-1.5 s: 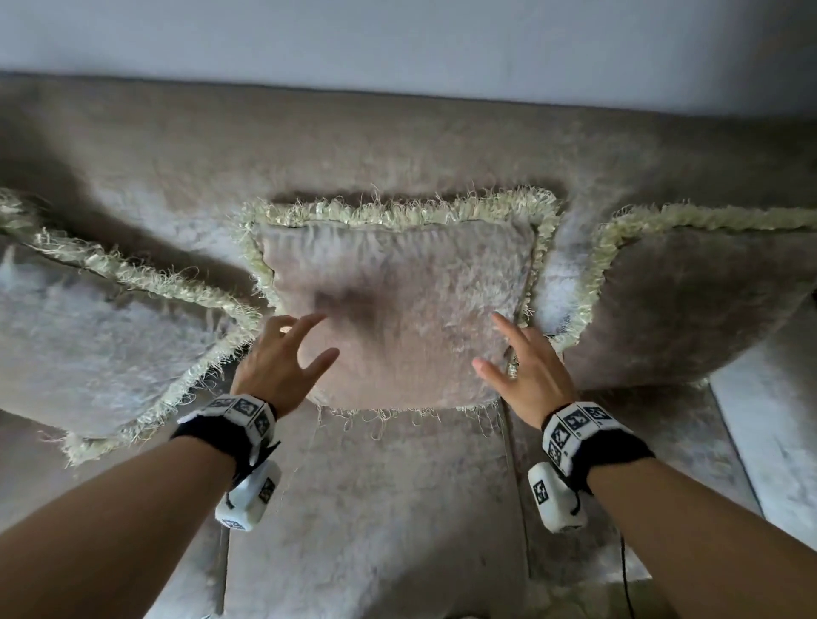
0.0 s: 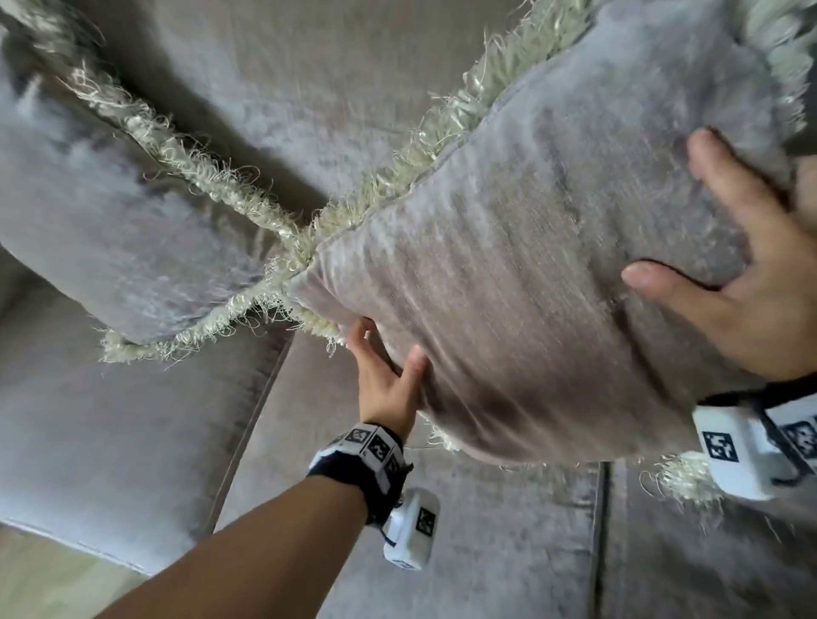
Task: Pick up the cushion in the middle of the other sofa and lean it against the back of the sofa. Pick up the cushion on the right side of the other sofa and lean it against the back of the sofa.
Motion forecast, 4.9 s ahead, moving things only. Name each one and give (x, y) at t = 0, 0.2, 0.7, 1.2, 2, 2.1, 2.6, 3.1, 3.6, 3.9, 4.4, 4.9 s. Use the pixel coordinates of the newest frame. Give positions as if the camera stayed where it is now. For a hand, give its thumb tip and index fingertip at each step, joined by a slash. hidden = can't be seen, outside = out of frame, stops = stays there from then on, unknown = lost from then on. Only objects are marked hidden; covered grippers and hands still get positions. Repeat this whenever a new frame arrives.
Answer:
fringed grey-pink velvet cushion: (562, 255) (544, 268) (556, 260) (557, 272) stops
left hand: (425, 342)/(377, 310) (420, 323)/(383, 312) (410, 308)/(376, 311) (672, 311)/(638, 281) unknown
right hand: (637, 266)/(712, 130) (604, 268)/(666, 157) (665, 276)/(730, 182) outside unknown

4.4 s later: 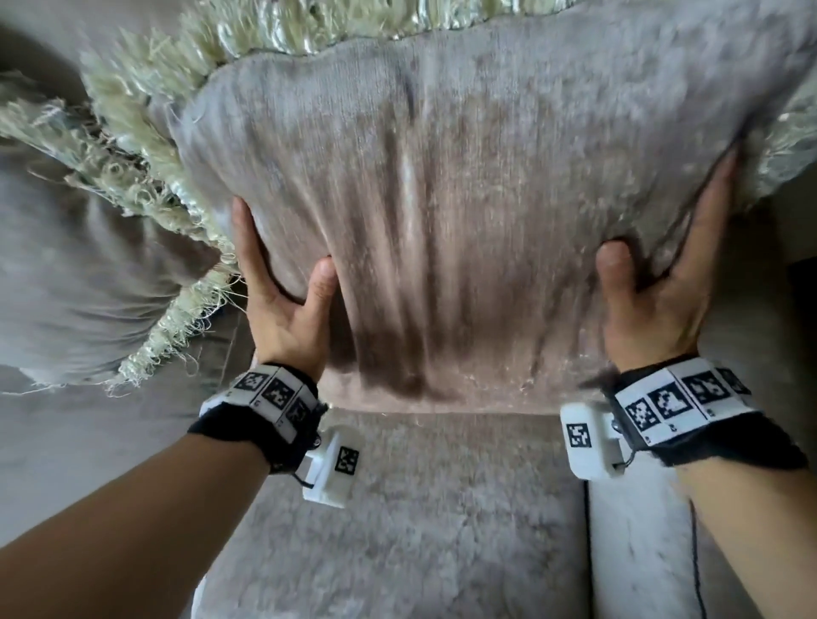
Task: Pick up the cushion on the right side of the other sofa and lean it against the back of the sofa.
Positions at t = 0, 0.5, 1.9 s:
fringed pink velvet cushion: (466, 211) (538, 200) (599, 230)
left hand: (327, 258)/(246, 215) (369, 318)/(311, 302) (481, 283)/(453, 259)
right hand: (613, 238)/(714, 165) (620, 132)/outside (717, 346)/(705, 262)

